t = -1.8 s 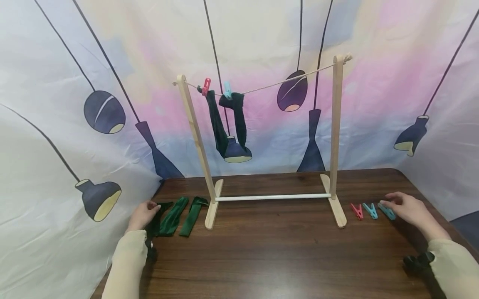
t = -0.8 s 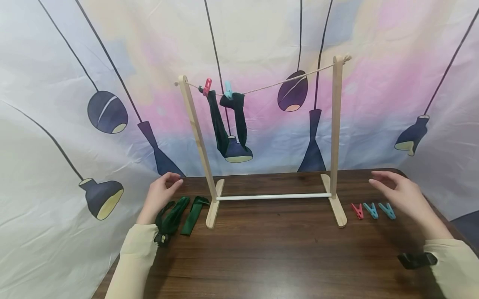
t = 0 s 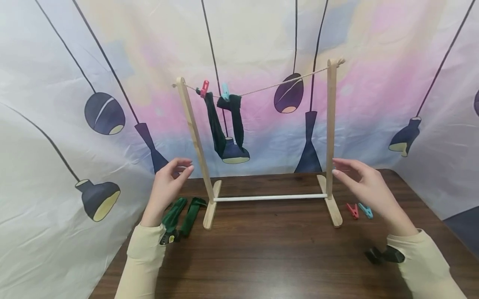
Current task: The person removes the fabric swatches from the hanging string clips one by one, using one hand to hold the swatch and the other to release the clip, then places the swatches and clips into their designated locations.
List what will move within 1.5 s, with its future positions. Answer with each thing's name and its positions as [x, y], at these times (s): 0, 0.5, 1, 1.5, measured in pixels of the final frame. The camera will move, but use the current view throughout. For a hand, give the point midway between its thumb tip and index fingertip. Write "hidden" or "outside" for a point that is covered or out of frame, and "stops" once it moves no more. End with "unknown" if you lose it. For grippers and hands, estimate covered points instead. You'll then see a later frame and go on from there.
left hand: [186, 165] [192, 153] [191, 136] unknown
right hand: [329, 166] [302, 149] [286, 128] unknown

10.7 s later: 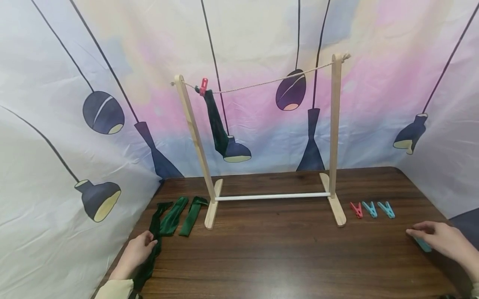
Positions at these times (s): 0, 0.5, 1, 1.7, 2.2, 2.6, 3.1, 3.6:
left hand: [147, 243] [148, 243] [146, 235] [167, 210] [184, 197] [191, 186] [192, 149] [186, 106]

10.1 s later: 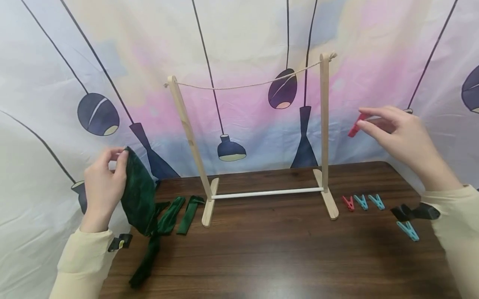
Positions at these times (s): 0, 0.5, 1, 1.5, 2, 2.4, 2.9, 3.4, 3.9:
dark green fabric swatch: [139, 193] [143, 224] [150, 239] [167, 250] [176, 256] [183, 259] stops
red clothespin: [358, 125] [385, 154] [386, 180] [380, 194] [374, 208] [372, 217] [372, 225] [374, 230] [376, 232]
left hand: [116, 150] [124, 183] [136, 203] [157, 217] [171, 223] [181, 226] [183, 231] [183, 234] [181, 248]
right hand: [354, 118] [383, 148] [382, 171] [374, 187] [367, 199] [362, 206] [362, 214] [360, 219] [361, 222]

